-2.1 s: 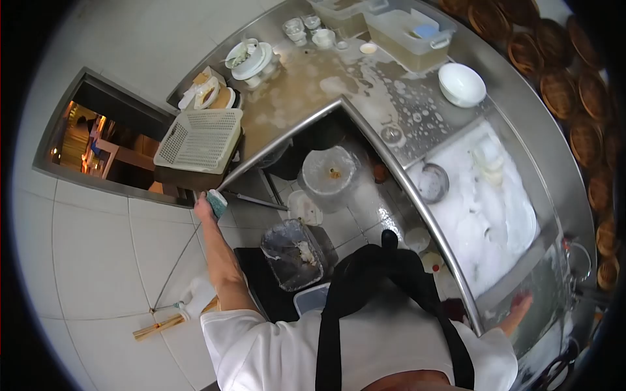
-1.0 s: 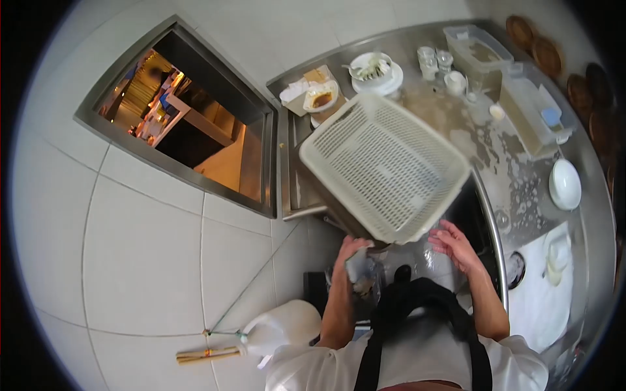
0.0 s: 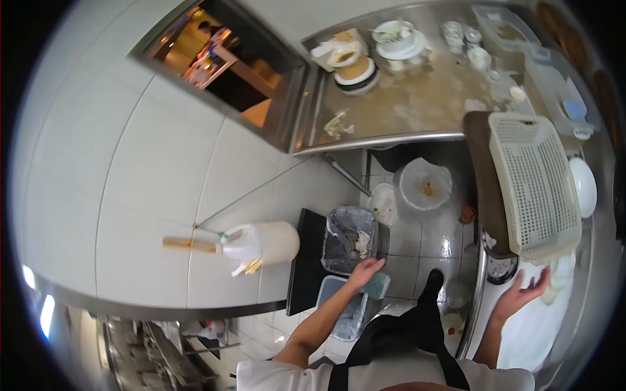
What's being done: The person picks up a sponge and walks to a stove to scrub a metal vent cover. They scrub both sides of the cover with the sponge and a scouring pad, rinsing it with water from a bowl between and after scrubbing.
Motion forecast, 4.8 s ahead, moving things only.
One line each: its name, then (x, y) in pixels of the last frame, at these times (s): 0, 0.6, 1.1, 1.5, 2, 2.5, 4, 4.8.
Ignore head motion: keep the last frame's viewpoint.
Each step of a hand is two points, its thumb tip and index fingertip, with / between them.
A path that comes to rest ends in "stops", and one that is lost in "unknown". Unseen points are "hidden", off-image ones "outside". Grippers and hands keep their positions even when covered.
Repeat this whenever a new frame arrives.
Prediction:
green scouring sponge: (376, 284) (287, 363) (292, 338) (202, 357) (212, 323) (176, 368) (152, 357) (159, 366)
left hand: (383, 261)/(380, 268) (267, 382)/(258, 373) outside outside outside (205, 387)/(207, 387) (170, 377)/(173, 377) (169, 378)/(171, 378)
right hand: (526, 272)/(549, 271) (293, 365)/(285, 359) (290, 339)/(291, 334) (201, 357)/(201, 355) (210, 322)/(211, 320) (176, 367)/(176, 367) (152, 356)/(151, 355) (154, 351)/(155, 351)

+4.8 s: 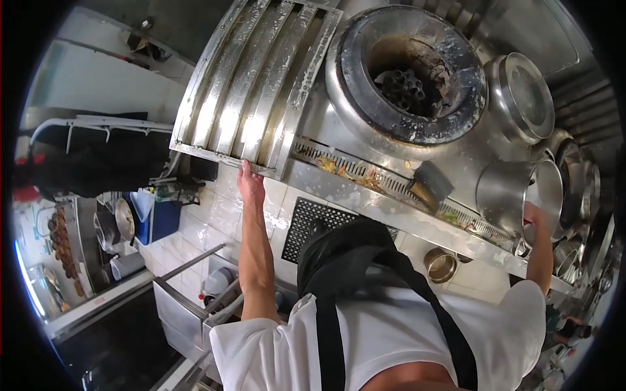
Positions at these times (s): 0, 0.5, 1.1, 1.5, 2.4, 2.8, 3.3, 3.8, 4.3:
green scouring sponge: (304, 213) (255, 184) (244, 198) (244, 182) (226, 89) (252, 24) (197, 117) (207, 69) (201, 184)
slatted metal vent cover: (254, 86) (233, 135) (236, 122) (243, 118) (236, 129) (239, 121) (239, 129) (239, 120) (231, 135)
left hand: (245, 160)/(250, 158) (250, 210)/(253, 210) (235, 204)/(246, 207) (236, 198)/(241, 208) (203, 200)/(209, 197) (199, 200)/(209, 197) (182, 195)/(189, 186) (190, 197)/(197, 196) (158, 207)/(161, 198)
right hand: (526, 212)/(525, 209) (259, 193)/(253, 175) (254, 206)/(246, 199) (251, 180)/(249, 172) (222, 118)/(223, 122) (249, 30)/(252, 26) (199, 114)/(201, 115) (210, 75)/(212, 81) (209, 189)/(209, 183)

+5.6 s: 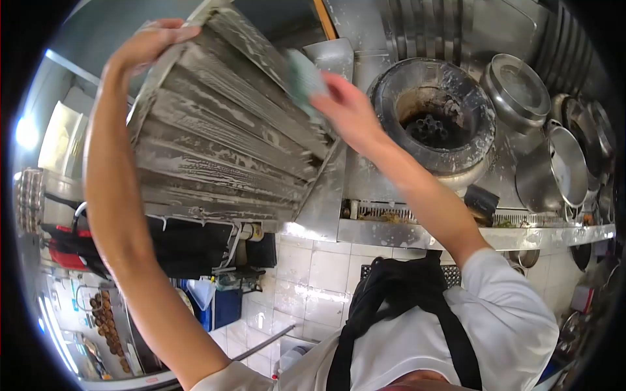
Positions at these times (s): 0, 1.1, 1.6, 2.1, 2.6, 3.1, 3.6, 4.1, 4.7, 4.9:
green scouring sponge: (305, 84) (289, 111) (249, 104) (185, 76) (294, 157) (210, 144) (256, 171) (263, 171) (144, 160) (169, 168)
slatted metal vent cover: (230, 132) (243, 128) (223, 125) (219, 142) (223, 138) (210, 145) (206, 156) (216, 157) (205, 154) (196, 154)
left hand: (198, 27)/(187, 28) (230, 17)/(202, 20) (205, 39)/(175, 41) (178, 54)/(157, 65) (173, 62)/(152, 74) (143, 92)/(135, 98) (147, 92)/(142, 108) (149, 86)/(140, 109) (118, 130)/(118, 142) (119, 133)/(120, 141)
right hand: (319, 100)/(316, 81) (304, 125)/(288, 111) (253, 115)/(249, 98) (218, 103)/(202, 88) (295, 156)/(290, 151) (228, 156)/(211, 145) (261, 174)/(245, 164) (267, 172)/(259, 169) (167, 169)/(155, 158) (178, 175)/(164, 165)

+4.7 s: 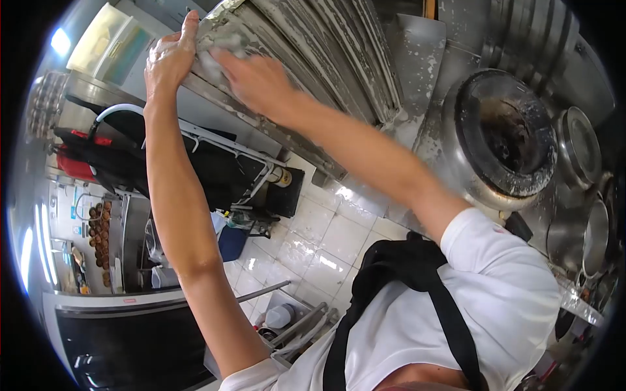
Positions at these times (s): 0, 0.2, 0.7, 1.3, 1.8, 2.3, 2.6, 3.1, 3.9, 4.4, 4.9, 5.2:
green scouring sponge: (219, 61) (248, 80) (238, 68) (295, 110) (300, 113) (279, 95) (339, 154) (343, 156) (519, 213) (589, 248) (440, 313) (452, 209)
slatted metal vent cover: (298, 78) (290, 75) (292, 77) (290, 85) (296, 95) (288, 104) (294, 104) (302, 80) (475, 205) (425, 247) (421, 261) (379, 280)
left hand: (195, 15)/(183, 35) (195, 18)/(187, 34) (195, 16)/(186, 33) (202, 20)/(189, 33) (221, 20)/(204, 42) (214, 20)/(192, 37) (214, 21)/(192, 38) (189, 34)/(207, 16) (428, 319)/(410, 327) (388, 324)/(378, 320) (422, 315)/(411, 308) (343, 344)/(329, 337)
right hand: (248, 79)/(235, 62) (258, 92)/(241, 74) (243, 82)/(231, 57) (306, 122)/(288, 106) (307, 119)/(289, 108) (295, 111)/(278, 102) (340, 153)/(338, 152) (347, 162)/(344, 160) (573, 260)/(573, 259) (589, 252)/(589, 242) (445, 305)/(443, 302) (453, 221)/(454, 207)

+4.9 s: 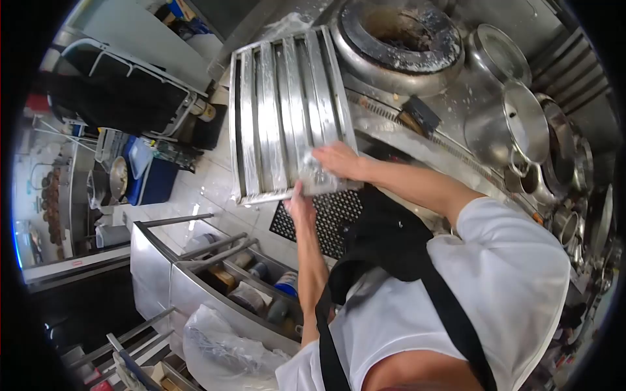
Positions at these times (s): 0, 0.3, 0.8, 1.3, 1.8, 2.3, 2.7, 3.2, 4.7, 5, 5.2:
green scouring sponge: (315, 168) (304, 51) (268, 1) outside (232, 11) (255, 36) outside outside outside (255, 24) outside
slatted metal vent cover: (291, 115) (231, 109) outside outside outside outside outside outside outside outside outside
left hand: (300, 181)/(291, 177) (185, 158)/(179, 161) outside outside outside outside unknown
right hand: (318, 158)/(316, 155) (306, 60)/(307, 50) (279, 14)/outside outside (233, 13)/(226, 10) (255, 40)/(252, 40) outside outside outside (247, 23)/(250, 20) outside

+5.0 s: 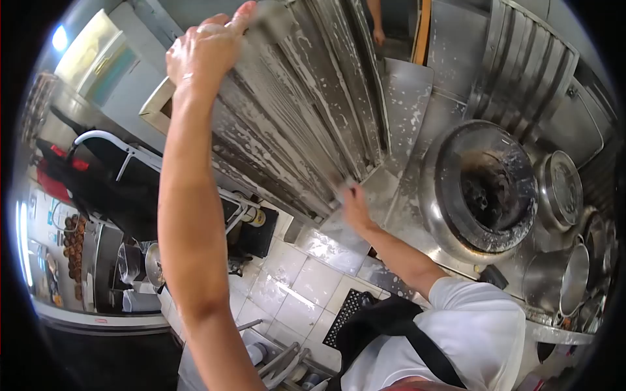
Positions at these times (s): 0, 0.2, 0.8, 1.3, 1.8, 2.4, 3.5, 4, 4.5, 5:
green scouring sponge: (345, 190) (304, 118) (405, 208) (563, 282) (553, 248) (336, 85) (357, 159) (377, 206) (297, 116) (342, 188)
slatted metal vent cover: (289, 117) (295, 97) (340, 113) (386, 208) (378, 250) (303, 233) (322, 222) (323, 232) (268, 223) (300, 213)
left hand: (254, 8)/(223, 20) (252, 2)/(224, 22) (274, 34)/(228, 23) (313, 113)/(211, 76) (371, 117)/(222, 79) (327, 65)/(260, 50) (296, 37)/(260, 35) (286, 70)/(239, 49) (284, 52)/(258, 54) (281, 50)/(233, 28)
right hand: (334, 188)/(337, 181) (305, 138)/(305, 122) (410, 222)/(414, 210) (566, 282)/(571, 273) (559, 257)/(561, 233) (352, 121)/(332, 79) (366, 194)/(356, 185) (371, 225)/(372, 214) (251, 143)/(296, 85) (328, 209)/(341, 172)

